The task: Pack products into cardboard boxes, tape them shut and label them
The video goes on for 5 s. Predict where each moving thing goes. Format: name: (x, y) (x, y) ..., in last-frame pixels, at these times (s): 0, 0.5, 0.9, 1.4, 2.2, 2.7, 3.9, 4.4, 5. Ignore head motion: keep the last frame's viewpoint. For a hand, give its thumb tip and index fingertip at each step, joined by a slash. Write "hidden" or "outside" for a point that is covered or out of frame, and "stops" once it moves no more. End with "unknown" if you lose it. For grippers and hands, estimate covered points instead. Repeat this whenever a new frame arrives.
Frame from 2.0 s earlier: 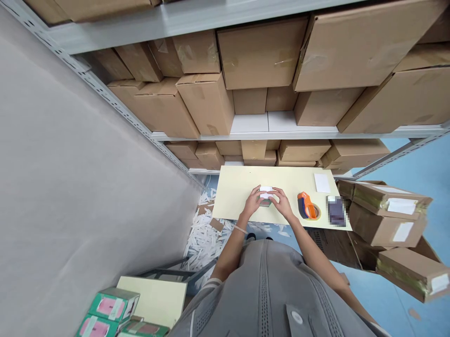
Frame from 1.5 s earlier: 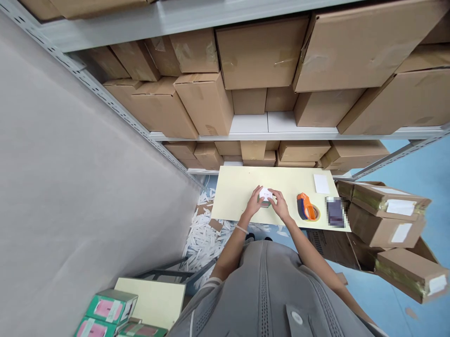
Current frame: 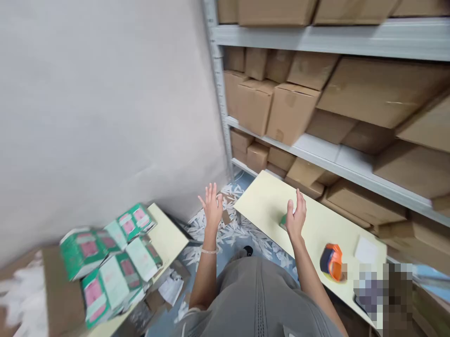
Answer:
left hand: (220, 196)/(216, 184) (139, 299)/(121, 293) outside outside outside unknown
right hand: (292, 203)/(297, 190) (214, 223)/(213, 207) (202, 253)/(199, 234) (192, 245)/(190, 227) outside outside outside outside outside

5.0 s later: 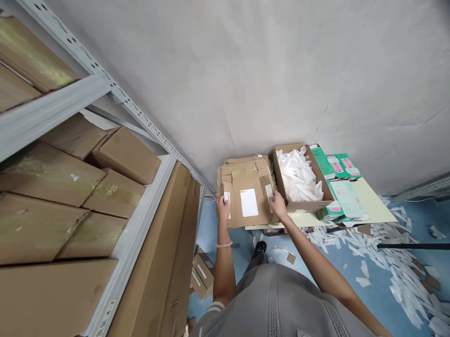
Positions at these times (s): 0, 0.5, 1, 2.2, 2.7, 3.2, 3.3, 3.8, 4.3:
brown cardboard box with white labels: (247, 196) (247, 197) (248, 198) (249, 206) (250, 205) (256, 198) (258, 197) (280, 200) (357, 240)
right hand: (272, 198)/(270, 189) (270, 200)/(275, 193) (271, 201)/(271, 200) (274, 217)/(277, 218) (274, 218)/(274, 223) (271, 215)/(273, 209) (272, 210)/(275, 204) (316, 211)/(318, 198) (439, 296)/(429, 288)

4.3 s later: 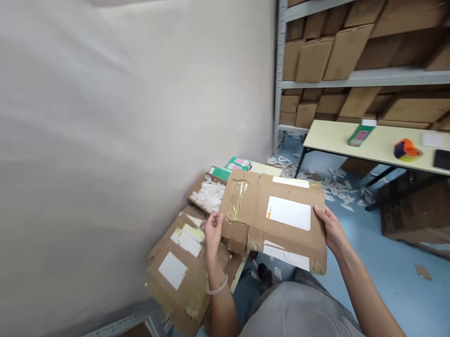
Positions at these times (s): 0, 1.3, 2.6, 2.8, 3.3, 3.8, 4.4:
small green and white product box: (361, 133) (361, 133) (367, 126) (368, 125) (348, 109) (340, 106) (345, 103)
brown cardboard box with white labels: (276, 214) (436, 163) (435, 135) (429, 134) (393, 124) (375, 128) (381, 130)
left hand: (223, 215)/(222, 216) (364, 142)/(360, 146) (373, 129)/(376, 117) (368, 128)/(375, 120) (345, 115)/(352, 106) (337, 115)/(343, 106) (358, 128)/(358, 123)
right hand: (313, 207)/(311, 204) outside outside outside (429, 111)/(427, 118) (405, 120)/(402, 125) (410, 125)/(407, 130)

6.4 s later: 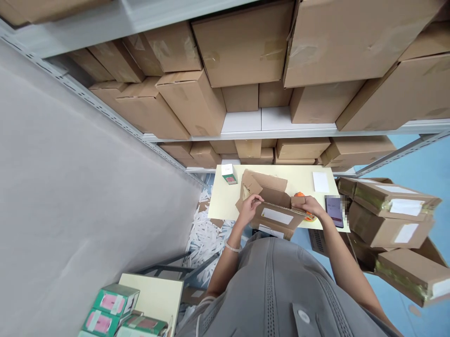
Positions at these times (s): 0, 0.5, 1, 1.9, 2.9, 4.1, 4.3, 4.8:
brown cardboard box with white labels: (271, 204) (275, 187) (270, 196) (272, 196) (272, 192) stops
left hand: (260, 202)/(262, 202) (252, 200)/(256, 200) (248, 209)/(254, 209) (260, 204)/(258, 189) (258, 199)/(247, 180) (253, 201)/(239, 183) (253, 202)/(239, 184) (249, 200)/(242, 185)
right hand: (292, 204)/(296, 206) (299, 189)/(304, 190) (292, 197)/(295, 194) (305, 200)/(307, 202) (300, 195)/(301, 194) (294, 196)/(290, 189) (292, 198)/(288, 185) (296, 196)/(295, 184)

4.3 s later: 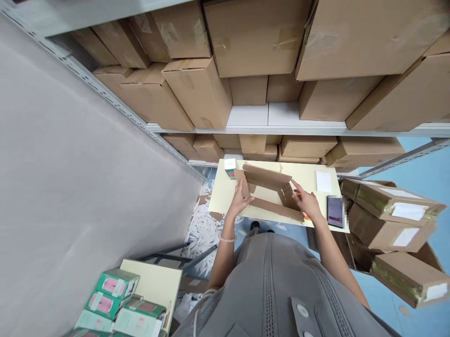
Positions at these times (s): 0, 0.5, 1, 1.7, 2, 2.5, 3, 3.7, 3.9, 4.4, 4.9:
left hand: (256, 197)/(242, 179) (252, 195)/(245, 180) (255, 203)/(245, 185) (254, 204)/(250, 184) (256, 205)/(256, 186) (264, 218)/(263, 196) (259, 201)/(261, 203) (253, 189)/(243, 172) (258, 184)/(242, 164) (259, 184)/(255, 170) (257, 186)/(259, 180)
right hand: (294, 196)/(292, 182) (298, 194)/(298, 182) (297, 196)/(307, 191) (291, 201)/(302, 192) (297, 199)/(299, 200) (300, 206)/(295, 203) (299, 200)/(292, 197) (294, 193)/(298, 186) (296, 191)/(294, 187) (296, 185)/(296, 184) (299, 185)/(296, 186)

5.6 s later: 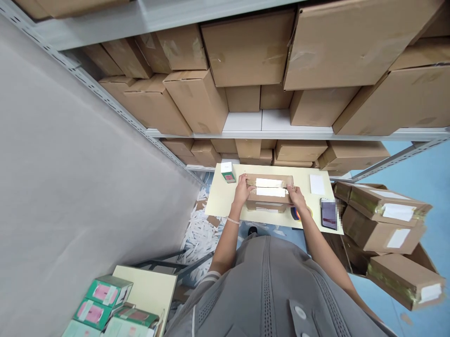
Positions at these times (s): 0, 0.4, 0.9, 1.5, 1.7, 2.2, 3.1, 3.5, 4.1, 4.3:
orange and blue tape dispenser: (300, 212) (300, 212) (300, 212) (300, 212) (300, 212) (300, 212) (300, 212) (300, 212) (299, 203) (300, 203)
left hand: (254, 187)/(251, 180) (251, 183)/(245, 179) (246, 181)/(246, 182) (244, 182)/(245, 183) (249, 183)/(246, 181) (251, 186)/(247, 183) (264, 191)/(262, 179) (265, 200)/(264, 188) stops
right hand: (288, 185)/(290, 189) (287, 186)/(289, 189) (288, 187)/(290, 190) (287, 188)/(289, 191) (286, 186)/(288, 190) (283, 183)/(290, 184) (285, 188)/(288, 189) (290, 190)/(287, 192) (294, 213)/(297, 213) (298, 211)/(299, 211)

